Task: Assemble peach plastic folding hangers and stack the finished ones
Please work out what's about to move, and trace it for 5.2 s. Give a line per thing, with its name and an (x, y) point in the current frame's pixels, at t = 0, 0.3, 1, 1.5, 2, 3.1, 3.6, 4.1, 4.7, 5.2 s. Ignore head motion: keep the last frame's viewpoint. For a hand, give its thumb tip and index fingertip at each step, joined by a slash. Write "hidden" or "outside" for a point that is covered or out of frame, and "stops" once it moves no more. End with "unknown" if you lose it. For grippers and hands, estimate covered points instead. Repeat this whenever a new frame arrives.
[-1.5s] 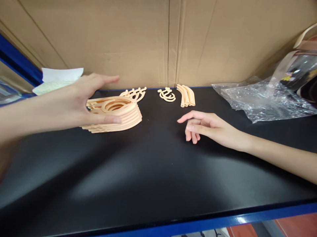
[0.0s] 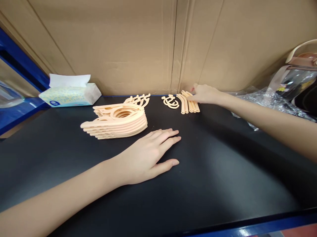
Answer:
long curved peach hanger arm: (192, 99) (195, 112) (194, 132) (199, 143) (205, 158) (198, 156) stops
long curved peach hanger arm: (190, 99) (193, 115) (191, 134) (196, 147) (206, 165) (199, 161) stops
peach plastic hanger hook: (168, 103) (168, 103) (168, 103) (168, 103) (168, 103) (167, 137) (168, 140) stops
left hand: (177, 162)/(181, 140) (178, 156)/(178, 121) (176, 157)/(184, 146) (177, 160)/(187, 153) (186, 196)/(189, 179) (178, 170)/(183, 171) (178, 169)/(184, 170) (178, 172)/(183, 170) stops
right hand: (188, 98)/(191, 92) (191, 115)/(185, 101) (187, 135)/(181, 129) (189, 145)/(187, 142) (177, 105)/(177, 104) (173, 142)/(179, 145) (174, 143)/(180, 146) (170, 142)/(177, 147) (172, 139)/(177, 146) (166, 106)/(163, 103)

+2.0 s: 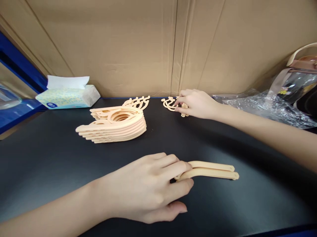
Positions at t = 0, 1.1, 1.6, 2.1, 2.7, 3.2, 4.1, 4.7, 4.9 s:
long curved peach hanger arm: (207, 165) (200, 162) stops
long curved peach hanger arm: (208, 172) (200, 168) stops
peach plastic hanger hook: (169, 106) (167, 142) (168, 144) stops
left hand: (187, 207)/(190, 187) (178, 178)/(184, 179) (178, 177)/(184, 178) (178, 180)/(183, 178) (179, 177)/(184, 177) (178, 179)/(182, 178) stops
right hand: (177, 108)/(177, 106) (173, 146)/(179, 149) (173, 147)/(180, 151) (170, 147)/(177, 152) (172, 144)/(177, 151) (166, 109)/(163, 106) (141, 99)/(143, 103) (147, 100)/(147, 102) (146, 100)/(146, 102)

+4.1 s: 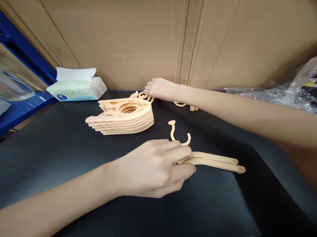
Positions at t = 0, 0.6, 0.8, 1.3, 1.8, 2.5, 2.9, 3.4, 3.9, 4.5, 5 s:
long curved peach hanger arm: (211, 163) (211, 163) (211, 163) (211, 163) (211, 163) (212, 161) (213, 162) (214, 170) (215, 171) (215, 168) (215, 168)
small peach hanger clip piece: (151, 98) (154, 98) (156, 98) (157, 100) (182, 78) (229, 133) (225, 134) (226, 133) (228, 136) (221, 138) (219, 128)
small peach hanger clip piece: (147, 97) (150, 96) (151, 96) (153, 98) (175, 71) (221, 123) (220, 126) (219, 126) (216, 130) (216, 129) (215, 125)
left hand: (188, 173)/(188, 171) (189, 174)/(189, 172) (188, 173)/(190, 171) (188, 173)/(190, 171) (188, 174)/(191, 172) (185, 163)/(196, 159) (183, 159)/(198, 156) (177, 159)/(200, 158) stops
right hand: (148, 91)/(150, 95) (153, 92)/(153, 94) (152, 92)/(152, 95) (157, 90)/(155, 92) (188, 71)/(183, 71) (238, 127)/(230, 123) (235, 125)/(224, 121) (237, 124)/(220, 118) (233, 136)/(220, 134) (226, 145)/(216, 132) (225, 133)/(216, 127)

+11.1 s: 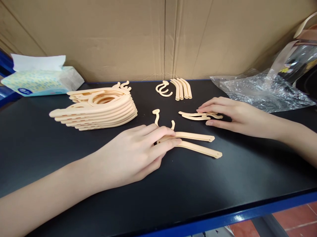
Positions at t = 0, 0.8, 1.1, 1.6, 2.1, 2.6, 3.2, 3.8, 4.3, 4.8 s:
long curved peach hanger arm: (186, 135) (186, 135) (186, 135) (186, 135) (186, 135) (186, 135) (186, 135) (186, 135) (187, 128) (188, 131)
small peach hanger clip piece: (201, 118) (201, 118) (201, 118) (201, 118) (201, 118) (201, 118) (201, 118) (202, 118) (193, 119) (191, 119)
small peach hanger clip piece: (197, 115) (197, 115) (197, 115) (197, 115) (197, 115) (197, 115) (197, 115) (197, 114) (187, 116) (188, 118)
left hand: (162, 149)/(179, 143) (162, 149)/(178, 143) (161, 149)/(178, 143) (162, 149)/(178, 143) (161, 149)/(179, 143) (161, 149)/(179, 142) (164, 149)/(178, 143) (166, 147)/(181, 142) (179, 141)/(174, 144) (177, 144)/(174, 144)
right hand: (209, 125)/(197, 115) (209, 124)/(197, 115) (209, 124)/(197, 115) (210, 125)/(196, 115) (210, 125)/(196, 114) (209, 125)/(197, 114) (209, 124)/(197, 114) (206, 123)/(197, 116) (191, 120)/(191, 118) (193, 123)/(186, 120)

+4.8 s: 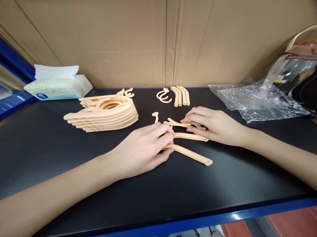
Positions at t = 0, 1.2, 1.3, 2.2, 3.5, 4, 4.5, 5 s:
long curved peach hanger arm: (183, 136) (181, 128) (180, 127) (181, 126) (149, 122) (139, 129) (143, 133) (147, 136)
peach plastic hanger hook: (159, 123) (159, 123) (159, 123) (159, 123) (159, 123) (159, 123) (161, 128) (165, 129)
left hand: (172, 147)/(170, 147) (166, 129)/(164, 131) (166, 130)/(164, 131) (161, 125)/(168, 118) (163, 124)/(159, 133) (151, 130)/(149, 135) (153, 132)/(157, 133) (161, 134)/(161, 135)
right hand: (189, 129)/(183, 125) (189, 136)/(183, 131) (189, 133)/(183, 129) (197, 116)/(188, 128) (188, 128)/(182, 127) (188, 124)/(182, 125) (190, 120)/(184, 120) (188, 125)/(183, 126)

